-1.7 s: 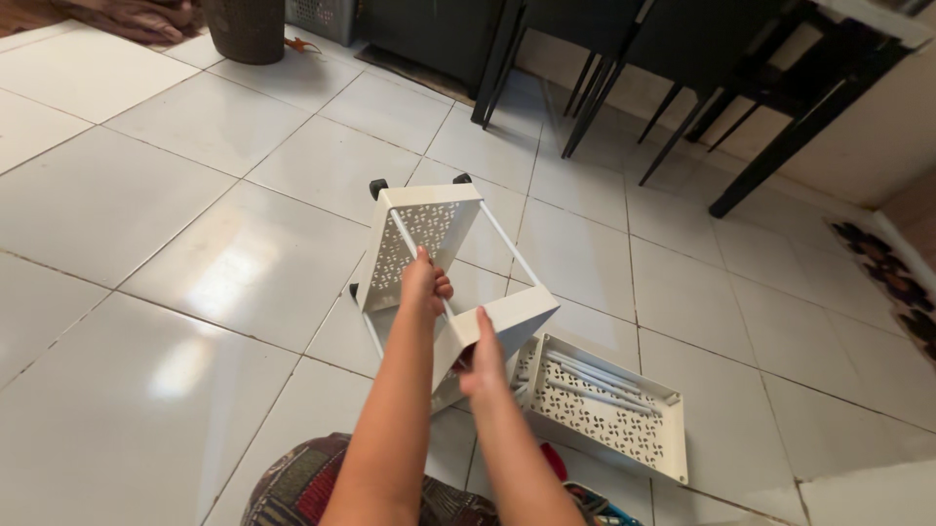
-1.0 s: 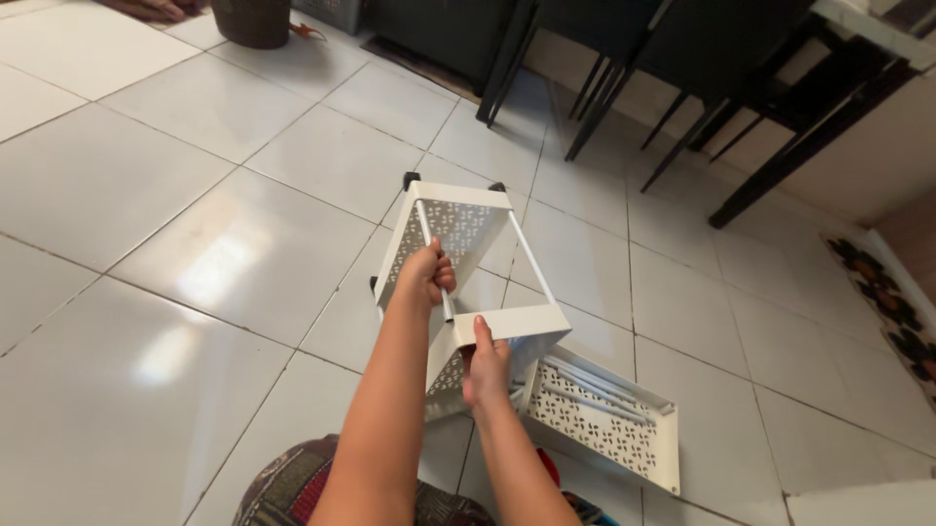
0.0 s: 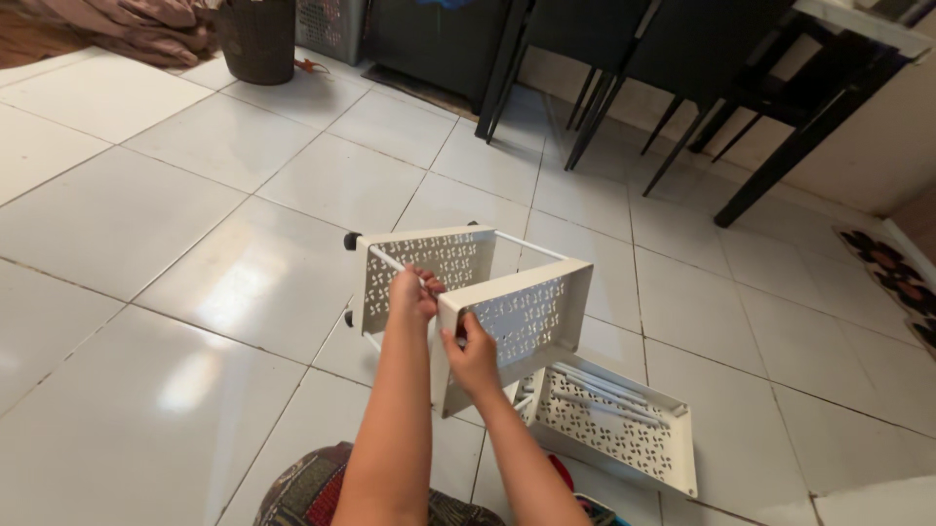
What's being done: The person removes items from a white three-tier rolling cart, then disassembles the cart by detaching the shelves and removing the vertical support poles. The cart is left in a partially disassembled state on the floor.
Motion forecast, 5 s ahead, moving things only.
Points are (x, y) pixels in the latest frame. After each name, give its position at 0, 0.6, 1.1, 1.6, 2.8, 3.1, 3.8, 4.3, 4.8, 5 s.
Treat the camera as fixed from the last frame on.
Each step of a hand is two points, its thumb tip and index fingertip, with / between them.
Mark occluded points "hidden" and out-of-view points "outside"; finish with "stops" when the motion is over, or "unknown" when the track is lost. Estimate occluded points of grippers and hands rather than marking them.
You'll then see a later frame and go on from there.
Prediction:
white cart base tray with black wheels: (424, 266) (440, 274) (446, 279) (433, 282) (425, 262) (441, 262) (440, 252) (419, 254) (419, 248) (424, 246)
white perforated shelf tray: (519, 321) (530, 349) (521, 366) (490, 379) (525, 330) (522, 369) (517, 392) (546, 375) (660, 412) (685, 432)
white support pole: (371, 342) (389, 352) hidden hidden (427, 235) (443, 264) (431, 264) (413, 271) (421, 270) (427, 273)
left hand: (412, 263)/(421, 268) (447, 278)/(449, 296) (414, 273)/(420, 287) (407, 286)/(414, 297) (407, 291)/(434, 290) (441, 253)/(458, 257) (436, 252)/(433, 269) (424, 260)/(419, 279) (434, 262)/(429, 279) (442, 263)/(438, 279)
right hand: (445, 328)/(453, 328) (470, 337)/(480, 323) (447, 360)/(463, 331) (515, 338)/(518, 334) (473, 371)/(474, 358) (455, 375)/(481, 348) (470, 372)/(484, 355) (652, 336)/(656, 328) (801, 421)/(787, 424) (818, 437)/(808, 445)

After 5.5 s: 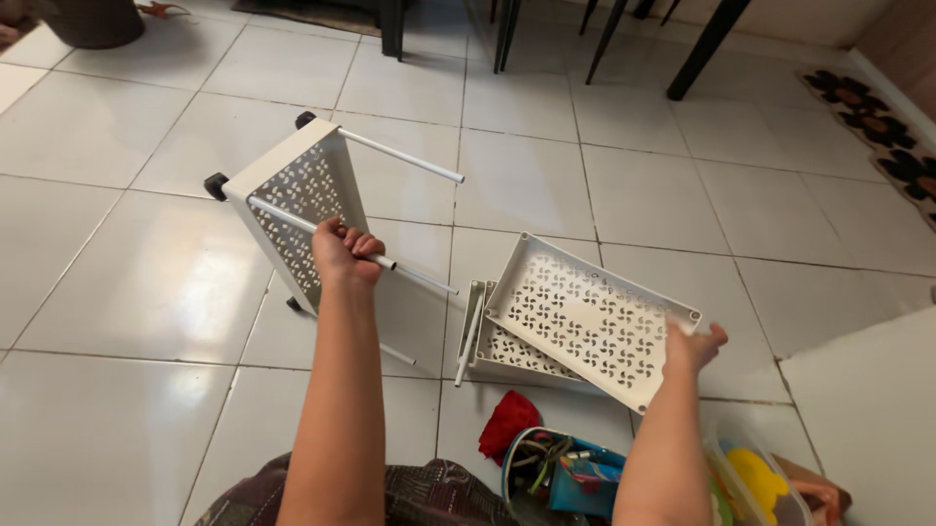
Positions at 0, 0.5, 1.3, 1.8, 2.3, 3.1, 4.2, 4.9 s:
white cart base tray with black wheels: (297, 202) (297, 203) (299, 197) (301, 202) (299, 204) (339, 223) (261, 246) (283, 241)
white perforated shelf tray: (589, 319) (583, 316) (507, 287) (553, 278) (549, 323) (476, 347) stops
white support pole: (320, 231) (325, 230) (327, 228) (330, 228) (329, 229) (388, 241) (350, 272) (398, 275)
left hand: (338, 216)/(338, 234) (342, 219)/(342, 235) (344, 215)/(344, 232) (348, 217)/(348, 235) (349, 220)/(347, 238) (401, 232)/(428, 252) (279, 205)/(260, 211) (318, 212)/(287, 193)
right hand: (672, 318)/(709, 325) (669, 347)/(681, 332) (550, 344)/(558, 338) (636, 315)/(638, 301) (634, 357)/(627, 346) (441, 268)/(446, 241) (347, 282)/(352, 263) (365, 252)/(372, 237)

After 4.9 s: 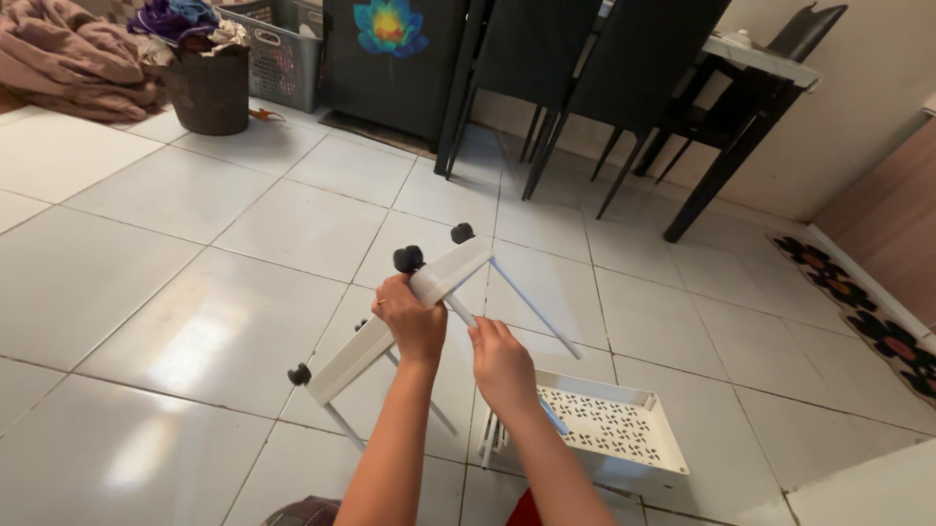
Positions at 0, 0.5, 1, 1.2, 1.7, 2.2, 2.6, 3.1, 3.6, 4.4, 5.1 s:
white cart base tray with black wheels: (398, 314) (382, 303) (395, 307) (399, 311) (401, 311) (411, 318) (399, 305) (372, 300) (394, 259) (442, 291) (437, 303)
white support pole: (497, 355) (465, 350) (454, 396) (436, 374) (437, 370) (439, 389) (444, 363) (511, 369) (554, 372) (593, 408) (593, 408)
left hand: (430, 294)/(412, 276) (404, 280)/(352, 295) (375, 307)/(386, 312) (375, 310)/(382, 312) (377, 311)/(383, 316) (385, 312)/(394, 316) (376, 314)/(382, 321) (348, 300)/(355, 296) (336, 288)/(361, 270) (382, 294)/(389, 298) (430, 308)/(434, 301)
right hand: (474, 331)/(478, 320) (457, 337)/(460, 331) (426, 355)/(434, 336) (427, 344)/(428, 342) (433, 345)/(436, 339) (434, 352)/(421, 365) (428, 351)/(432, 356) (408, 424)/(407, 450) (529, 383)/(525, 371) (641, 347)/(637, 337) (498, 357)/(499, 356)

